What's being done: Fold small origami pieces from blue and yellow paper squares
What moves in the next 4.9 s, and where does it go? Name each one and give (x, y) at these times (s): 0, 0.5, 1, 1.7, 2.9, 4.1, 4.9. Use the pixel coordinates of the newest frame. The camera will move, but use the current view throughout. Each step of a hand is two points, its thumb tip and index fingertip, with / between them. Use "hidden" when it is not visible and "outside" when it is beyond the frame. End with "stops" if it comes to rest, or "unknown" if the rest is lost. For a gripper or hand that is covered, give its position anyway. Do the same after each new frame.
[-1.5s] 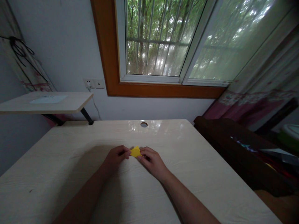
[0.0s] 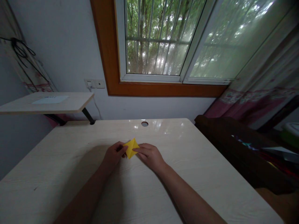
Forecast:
yellow folded origami paper: (131, 148) (133, 146) (134, 148) (136, 148) (135, 157) (135, 156) (134, 150)
left hand: (128, 146)/(128, 149) (127, 146)/(128, 143) (129, 153)/(131, 148) (131, 153)/(129, 154) (132, 152)/(134, 152) (133, 153)/(132, 152) (129, 149)/(128, 149)
right hand: (137, 153)/(132, 150) (141, 149)/(137, 148) (139, 152)/(137, 148) (140, 150)/(138, 151) (137, 158)/(137, 158) (137, 155)/(138, 156) (138, 150)/(141, 139)

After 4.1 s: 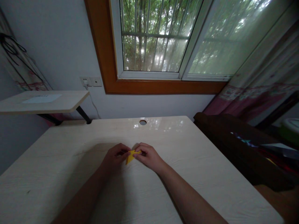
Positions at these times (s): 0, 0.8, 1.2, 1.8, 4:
yellow folded origami paper: (132, 156) (131, 149) (131, 148) (132, 148) (136, 151)
left hand: (130, 153)/(130, 152) (126, 148)/(126, 148) (126, 148)/(126, 147) (126, 149)/(126, 147) (130, 153)/(129, 153)
right hand: (134, 155)/(135, 155) (136, 150)/(138, 138) (133, 149)/(132, 148) (134, 148)/(134, 148) (133, 152)/(133, 154)

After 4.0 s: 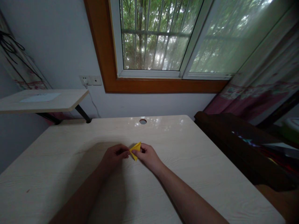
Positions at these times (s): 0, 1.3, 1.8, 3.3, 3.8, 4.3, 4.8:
right hand: (133, 151)/(133, 153) (132, 151)/(134, 153) (133, 151)/(133, 152) (133, 151)/(133, 152) (132, 151)/(134, 154) (137, 145)/(137, 148) (138, 144)/(138, 146)

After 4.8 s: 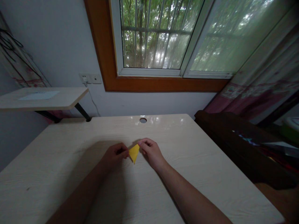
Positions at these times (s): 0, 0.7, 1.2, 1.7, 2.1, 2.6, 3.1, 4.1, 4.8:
left hand: (129, 153)/(127, 155) (129, 153)/(127, 155) (129, 153)/(127, 155) (129, 152)/(128, 155) (129, 150)/(128, 153) (129, 152)/(128, 151) (130, 153)/(129, 153) (129, 151)/(130, 148) (129, 152)/(131, 150)
right hand: (138, 142)/(138, 144) (141, 140)/(138, 142) (135, 147)/(137, 151) (133, 152)/(133, 144) stops

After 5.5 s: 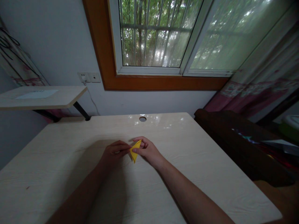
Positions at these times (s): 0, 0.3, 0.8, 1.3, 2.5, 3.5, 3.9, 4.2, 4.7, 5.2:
yellow folded origami paper: (135, 151) (135, 151) (135, 150) (133, 148) (131, 144) (129, 142) (130, 142) (127, 140) (127, 140) (135, 148)
left hand: (129, 151)/(132, 147) (129, 151)/(132, 148) (130, 151)/(129, 152) (129, 149)/(127, 153) (126, 145)/(125, 149) (124, 143)/(123, 146) (125, 144)/(124, 147) (122, 141)/(122, 145) (122, 141)/(122, 144) (130, 150)/(129, 152)
right hand: (134, 151)/(134, 142) (133, 151)/(134, 142) (132, 151)/(134, 142) (133, 148)/(135, 141) (136, 144)/(139, 136) (134, 146)/(136, 137) (131, 151)/(134, 138) (131, 150)/(135, 138) (136, 143)/(135, 139) (132, 149)/(134, 151)

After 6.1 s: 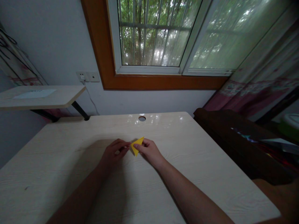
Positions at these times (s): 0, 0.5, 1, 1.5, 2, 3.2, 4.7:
yellow folded origami paper: (136, 146) (137, 146) (137, 146) (136, 146) (136, 147) (133, 152) (132, 148)
left hand: (128, 149)/(132, 144) (128, 149)/(132, 144) (128, 149)/(132, 144) (128, 148)/(130, 146) (128, 148)/(129, 149) (131, 152)/(128, 157) (129, 149)/(128, 153)
right hand: (135, 145)/(134, 146) (135, 145)/(134, 146) (135, 145)/(135, 146) (135, 146)/(134, 146) (133, 147)/(133, 148) (136, 143)/(135, 144) (131, 148)/(132, 152)

